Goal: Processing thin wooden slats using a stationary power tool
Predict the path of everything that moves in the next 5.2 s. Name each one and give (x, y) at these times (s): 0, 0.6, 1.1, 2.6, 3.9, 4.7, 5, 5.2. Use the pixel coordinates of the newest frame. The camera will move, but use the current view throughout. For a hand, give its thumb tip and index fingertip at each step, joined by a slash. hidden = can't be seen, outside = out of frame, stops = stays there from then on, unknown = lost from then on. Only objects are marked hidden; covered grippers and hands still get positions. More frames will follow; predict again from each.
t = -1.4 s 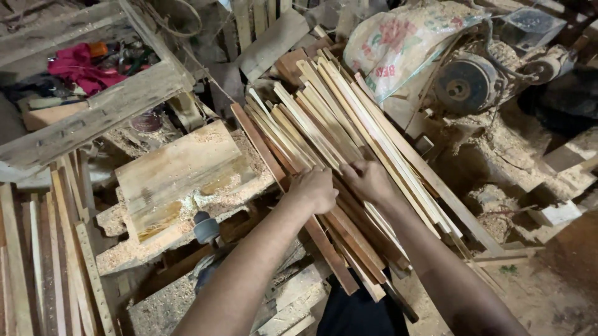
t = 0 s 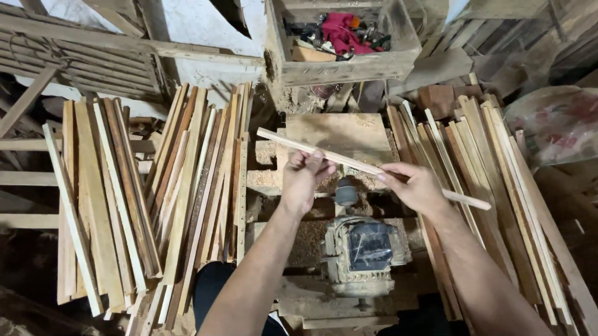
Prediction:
thin pale pinkish wooden slat: (374, 169) (378, 160) (311, 136) (413, 154) (422, 159) (415, 159) stops
left hand: (317, 149)/(319, 154) (285, 145)/(284, 142) (311, 135)/(316, 122) (328, 163)/(331, 157) stops
right hand: (386, 185)/(386, 173) (383, 172)/(383, 159) (380, 179)/(381, 173) (351, 163)/(356, 150) (353, 166)/(357, 160) (357, 163)/(363, 158) stops

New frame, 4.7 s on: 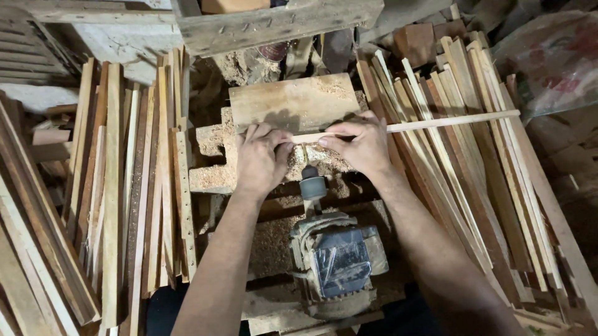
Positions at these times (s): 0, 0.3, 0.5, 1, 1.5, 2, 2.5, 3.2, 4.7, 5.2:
thin pale pinkish wooden slat: (391, 129) (390, 130) (389, 131) (379, 127) (379, 129) (371, 128) (356, 130) (332, 133) (314, 137) (312, 138)
left hand: (289, 148)/(290, 142) (291, 148)/(291, 142) (290, 149)/(291, 144) (287, 148)/(287, 141) (286, 150)/(286, 142) (280, 145)/(284, 141) (274, 145)/(273, 140) (294, 144)/(291, 137) (289, 147)/(287, 142) (289, 145)/(287, 143)

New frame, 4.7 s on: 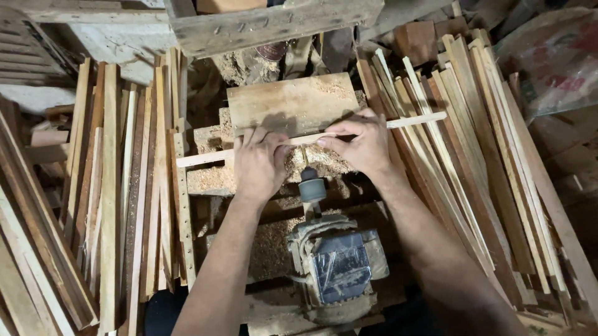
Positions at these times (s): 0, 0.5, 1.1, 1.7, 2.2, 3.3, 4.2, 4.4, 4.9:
thin pale pinkish wooden slat: (313, 139) (311, 140) (299, 142) (289, 139) (287, 144) (271, 148) (258, 148) (257, 150) (240, 149)
left hand: (287, 149)/(285, 144) (288, 147)/(286, 145) (280, 152)/(280, 146) (271, 149)/(270, 142) (283, 149)/(283, 146) (281, 152)/(282, 148) (282, 151)/(279, 144) (281, 153)/(278, 146) (265, 150)/(263, 142)
right hand: (321, 141)/(329, 133) (319, 139)/(327, 132) (318, 141)/(325, 134) (322, 138)/(328, 129) (321, 143)/(327, 135) (322, 143)/(327, 134) (321, 142)/(326, 133) (320, 142)/(325, 134) (332, 136)/(337, 127)

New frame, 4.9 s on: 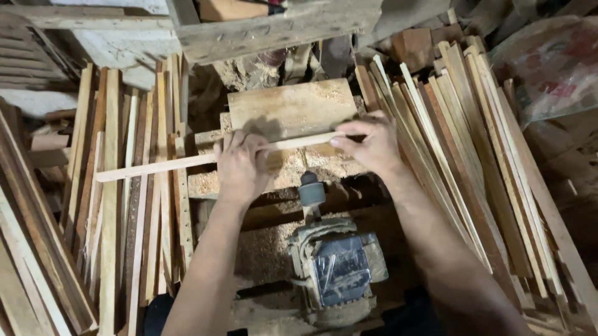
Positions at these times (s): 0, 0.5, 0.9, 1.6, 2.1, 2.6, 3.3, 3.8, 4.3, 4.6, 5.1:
thin pale pinkish wooden slat: (241, 154) (200, 159) (192, 168) (191, 170) (184, 166) (177, 171) (163, 173) (162, 173) (171, 175) (164, 212) (83, 282)
left hand: (266, 156)/(263, 148) (292, 151)/(288, 144) (274, 157)/(274, 153) (288, 155)/(289, 151) (291, 155)/(290, 146) (287, 155)/(288, 150) (289, 154)/(288, 147) (288, 155)/(288, 150) (280, 152)/(273, 142) (197, 185)/(197, 180) (100, 206)/(106, 204)
right hand: (332, 142)/(337, 133) (317, 150)/(320, 139) (318, 153)/(319, 140) (322, 151)/(325, 139) (318, 152)/(318, 141) (315, 152)/(316, 142) (311, 151)/(310, 142) (312, 152)/(311, 142) (316, 143)/(314, 135) (330, 133)/(331, 119) (117, 281)/(136, 254)

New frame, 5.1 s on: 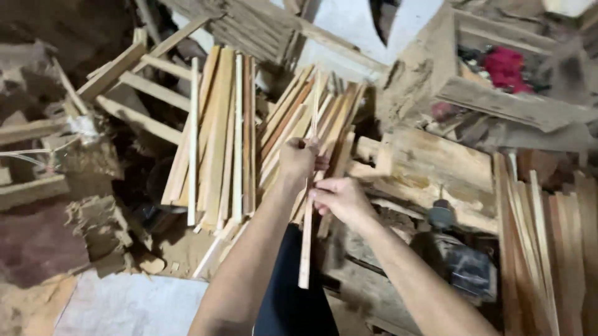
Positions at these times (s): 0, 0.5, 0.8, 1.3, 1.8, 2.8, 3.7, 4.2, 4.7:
thin pale pinkish wooden slat: (310, 177) (243, 138) (237, 144) (239, 135) stops
wider light tan wooden slat: hidden hidden hidden hidden hidden hidden (594, 244) (498, 198) (497, 195)
left hand: (318, 144)/(316, 146) (241, 146)/(244, 145) (236, 159)/(236, 150) (327, 156)/(329, 150) (535, 256)/(527, 240) (554, 301)/(546, 289) (577, 270)/(563, 249) (416, 183)/(419, 169) (419, 177)/(423, 168)
right hand: (310, 191)/(316, 185) (241, 146)/(242, 142) (238, 153)/(241, 148) (334, 168)/(327, 160) (538, 243)/(537, 240) (552, 281)/(543, 287) outside (515, 200)/(502, 202) (486, 191)/(498, 193)

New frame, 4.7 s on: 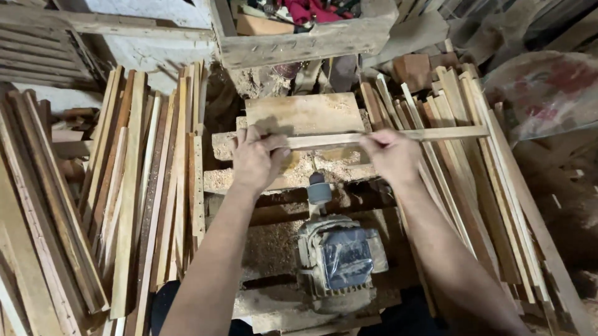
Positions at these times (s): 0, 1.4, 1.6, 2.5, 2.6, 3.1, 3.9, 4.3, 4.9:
wider light tan wooden slat: (364, 139) outside outside (366, 141) (377, 139) (391, 138) (399, 138) (399, 139) (394, 138)
left hand: (286, 153)/(286, 141) (344, 172)/(343, 154) (348, 134)/(351, 103) (277, 152)/(267, 144) (287, 155)/(282, 145) (299, 155)/(296, 143) (302, 157)/(300, 145) (300, 158)/(299, 148) (298, 158)/(294, 142)
right hand: (353, 140)/(364, 137) (385, 106)/(400, 69) (351, 133)/(366, 96) (348, 150)/(338, 134) (329, 151)/(321, 139) (322, 151)/(325, 137) (327, 152)/(331, 139) stops

